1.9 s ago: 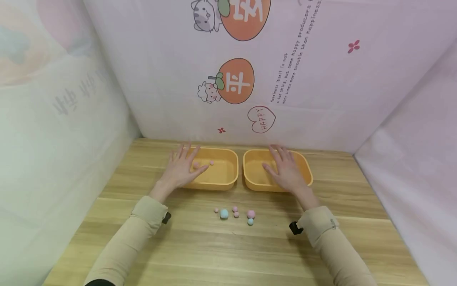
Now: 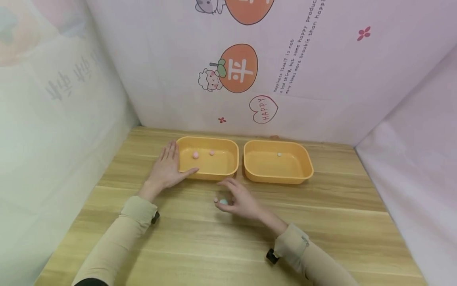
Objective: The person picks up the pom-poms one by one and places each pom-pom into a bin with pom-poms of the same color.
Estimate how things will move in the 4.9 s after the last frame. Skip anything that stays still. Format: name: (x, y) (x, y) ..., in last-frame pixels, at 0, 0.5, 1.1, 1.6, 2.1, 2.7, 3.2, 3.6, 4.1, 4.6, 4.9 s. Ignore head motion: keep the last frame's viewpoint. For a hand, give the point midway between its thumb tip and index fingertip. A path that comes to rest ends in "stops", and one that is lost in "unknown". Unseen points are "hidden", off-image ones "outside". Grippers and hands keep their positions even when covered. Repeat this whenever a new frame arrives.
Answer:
tiny pink pom-pom: (216, 200) (216, 200) (215, 199) (215, 200) (215, 199) (217, 200) (219, 198) (225, 191) (229, 185) (229, 176) (228, 172)
right hand: (221, 194) (219, 200) (221, 201) (220, 202) (219, 200) (219, 200) (222, 199) (228, 192) (232, 187) (233, 178) (231, 173)

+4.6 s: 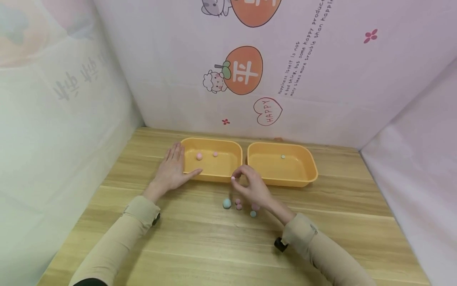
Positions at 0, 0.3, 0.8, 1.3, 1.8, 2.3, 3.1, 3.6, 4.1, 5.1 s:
tiny pink pom-pom: (233, 178) (232, 173) (227, 165) (220, 158) (218, 156) (218, 157) hidden hidden hidden hidden
right hand: (237, 180) (235, 174) (231, 167) (225, 160) (223, 156) (224, 157) (229, 159) (234, 170) (246, 182) (260, 201)

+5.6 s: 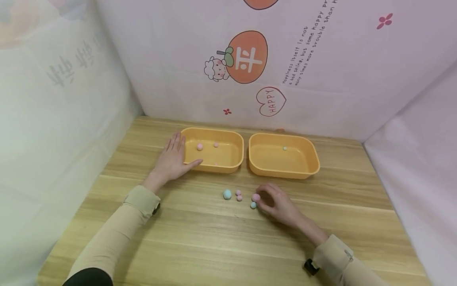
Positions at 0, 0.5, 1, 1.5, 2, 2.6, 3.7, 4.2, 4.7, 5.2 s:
large pink pom-pom: (256, 198) (255, 197) (256, 197) (254, 192) (248, 186) (238, 175) (223, 151) (221, 145) (206, 155) hidden
right hand: (261, 198) (258, 198) (259, 198) (257, 192) (251, 188) (241, 176) (226, 151) (223, 146) (224, 143) (235, 156)

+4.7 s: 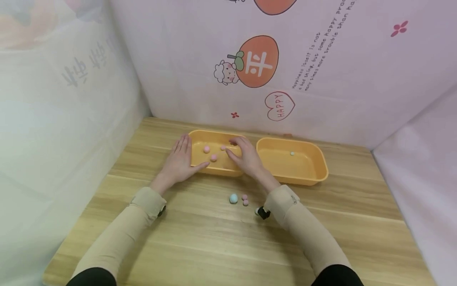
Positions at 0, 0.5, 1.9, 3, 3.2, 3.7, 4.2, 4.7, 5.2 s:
small pink pom-pom: (244, 197) (244, 197) (244, 197) (245, 196) (245, 195) (246, 191) (242, 181) (240, 170) (233, 161)
right hand: (232, 146) (243, 160) (252, 194) (247, 197) (248, 197) (249, 191) (246, 182) (244, 172) (238, 161)

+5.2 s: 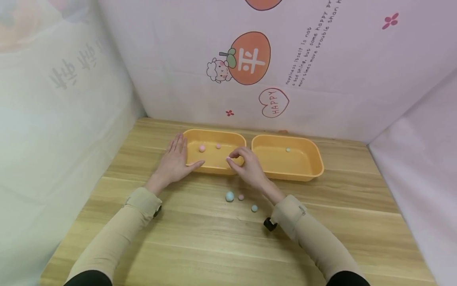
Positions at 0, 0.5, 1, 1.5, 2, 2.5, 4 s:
small pink pom-pom: (228, 159) (227, 150) (224, 149) (226, 165) stops
right hand: (233, 160) (231, 151) (229, 150) (235, 155) (242, 166) (248, 180) (245, 199)

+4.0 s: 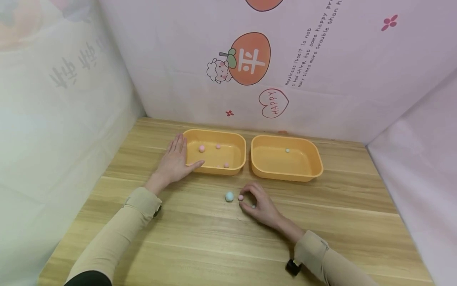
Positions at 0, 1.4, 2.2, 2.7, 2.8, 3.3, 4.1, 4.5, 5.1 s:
small pink pom-pom: (241, 197) (244, 193) (248, 173) (243, 161) (242, 157) (240, 151) (224, 148) (223, 147) (220, 164)
right hand: (245, 199) (247, 193) (251, 173) (247, 160) (246, 158) (244, 151) (228, 148) (226, 147) (233, 148)

